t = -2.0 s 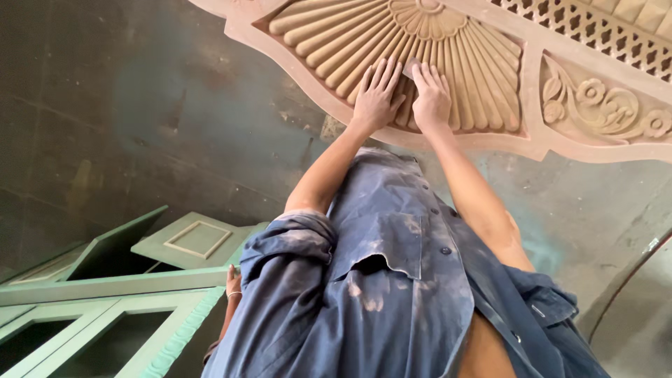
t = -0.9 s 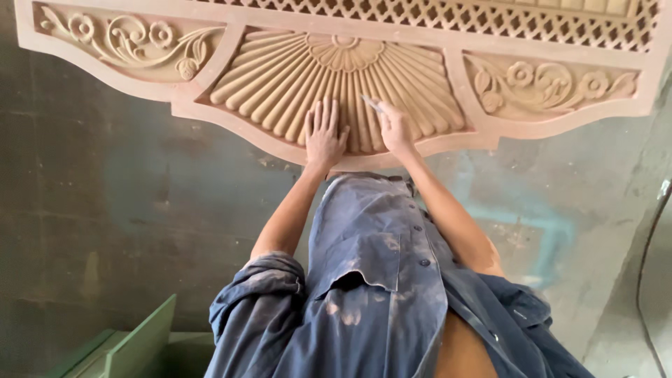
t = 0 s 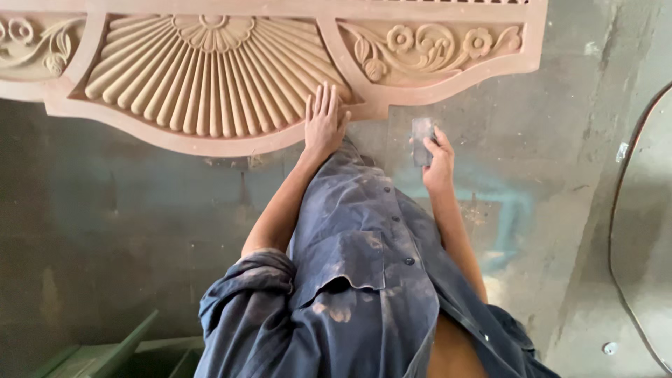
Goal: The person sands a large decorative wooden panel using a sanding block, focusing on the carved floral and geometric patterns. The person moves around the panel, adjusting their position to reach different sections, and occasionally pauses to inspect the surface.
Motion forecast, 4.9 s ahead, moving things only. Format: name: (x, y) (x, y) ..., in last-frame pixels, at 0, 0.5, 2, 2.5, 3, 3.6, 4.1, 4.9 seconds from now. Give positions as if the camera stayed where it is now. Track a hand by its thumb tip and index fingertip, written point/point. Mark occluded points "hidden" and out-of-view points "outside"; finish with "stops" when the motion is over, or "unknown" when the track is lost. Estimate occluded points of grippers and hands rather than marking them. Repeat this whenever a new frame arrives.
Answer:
grey sanding block: (422, 142) (452, 101) outside outside outside outside outside outside
left hand: (348, 113)/(332, 86) (416, 61)/(406, 29) outside outside outside outside/(526, 2) outside (525, 17)/(505, 24)
right hand: (426, 142)/(426, 126) (455, 99)/(461, 80) outside outside outside outside outside outside

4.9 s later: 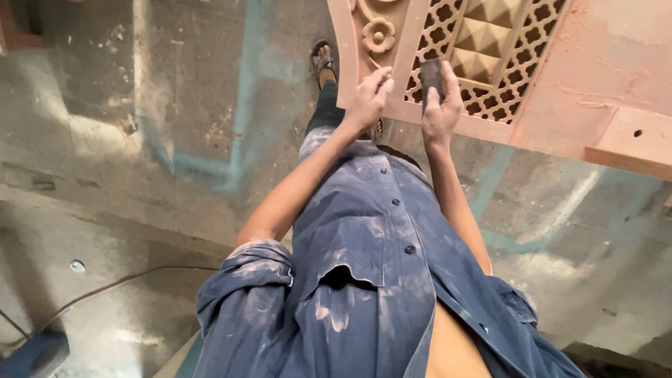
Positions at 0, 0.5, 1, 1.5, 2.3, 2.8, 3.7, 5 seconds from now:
grey sanding block: (432, 82) (366, 74) (354, 23) hidden hidden hidden hidden hidden
left hand: (388, 83)/(387, 71) (332, 28)/(332, 19) outside outside (333, 8)/outside (335, 28)/(360, 17) (335, 32)/(361, 17) outside
right hand: (433, 89)/(446, 60) (369, 81)/(363, 75) (353, 25)/(356, 21) (352, 17)/(352, 9) (356, 41)/(357, 35) (356, 50)/(359, 43) (360, 68)/(359, 71) outside

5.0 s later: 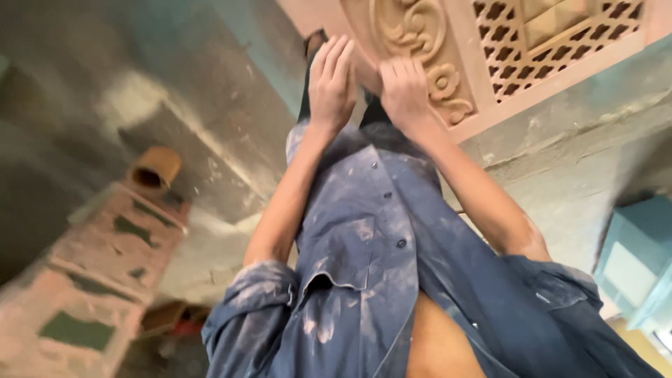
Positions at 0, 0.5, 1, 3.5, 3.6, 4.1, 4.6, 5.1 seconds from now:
left hand: (347, 68)/(348, 45) (310, 26)/(310, 1) (316, 25)/(316, 0) outside outside outside outside outside
right hand: (381, 79)/(378, 73) (353, 34)/(353, 30) (343, 33)/(340, 6) unknown

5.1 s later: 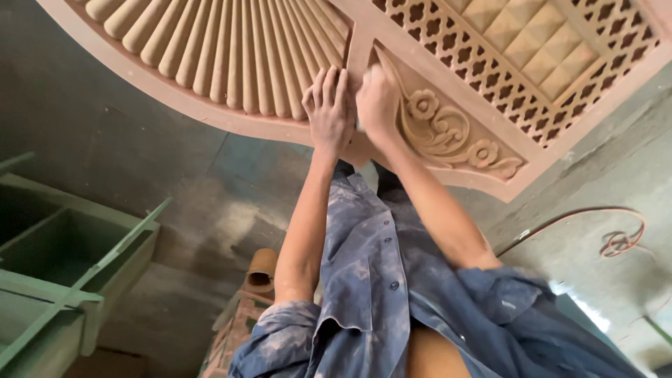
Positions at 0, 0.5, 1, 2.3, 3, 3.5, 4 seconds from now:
grey sanding block: (370, 74) (369, 74) (368, 69) (417, 95) hidden hidden hidden
left hand: (345, 99)/(341, 73) (343, 96)/(343, 74) (336, 95)/(335, 73) (368, 111)/(360, 83) (374, 95)/(363, 74) (378, 98)/(366, 79) (381, 99)/(368, 82)
right hand: (367, 76)/(368, 80) (368, 82)/(369, 84) (367, 74)/(369, 76) (415, 98)/(422, 96) (396, 58)/(396, 51) (428, 80)/(428, 80) (448, 99)/(450, 98)

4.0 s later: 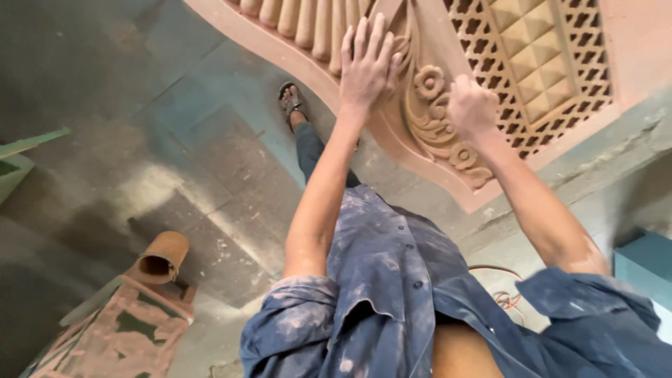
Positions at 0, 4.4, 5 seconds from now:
grey sanding block: hidden (510, 231) (487, 213)
right hand: (454, 83)/(456, 83) (511, 215)/(516, 218) (499, 211)/(499, 205)

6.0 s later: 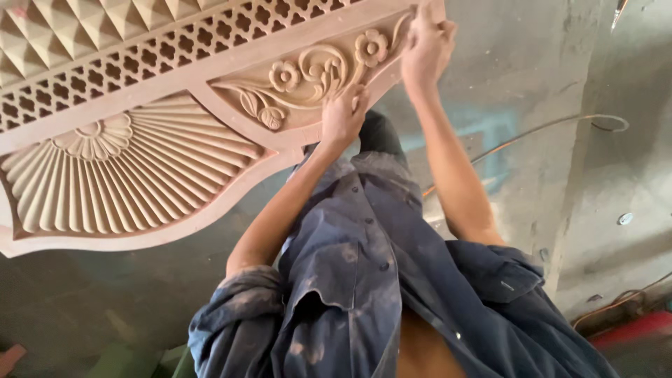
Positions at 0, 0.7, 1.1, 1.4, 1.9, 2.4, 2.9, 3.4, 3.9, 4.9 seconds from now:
grey sanding block: (414, 21) (389, 25) (383, 39) (387, 37) (415, 75) (438, 120) (454, 53) (465, 14) (438, 28) (378, 31)
left hand: (363, 92)/(360, 92) (357, 64)/(342, 37) (358, 64)/(342, 39) (360, 61)/(342, 36) (360, 65)/(344, 37) (356, 84)/(349, 53) (353, 95)/(351, 65) (366, 81)/(352, 53) (370, 74)/(350, 49) (366, 71)/(349, 63)
right hand: (412, 35)/(419, 12) (381, 52)/(404, 21) (382, 54)/(402, 21) (383, 53)/(404, 18) (425, 73)/(416, 59) (454, 114)/(440, 102) (474, 42)/(458, 35) (471, 3)/outside (440, 23)/(418, 0) (371, 25)/(357, 14)

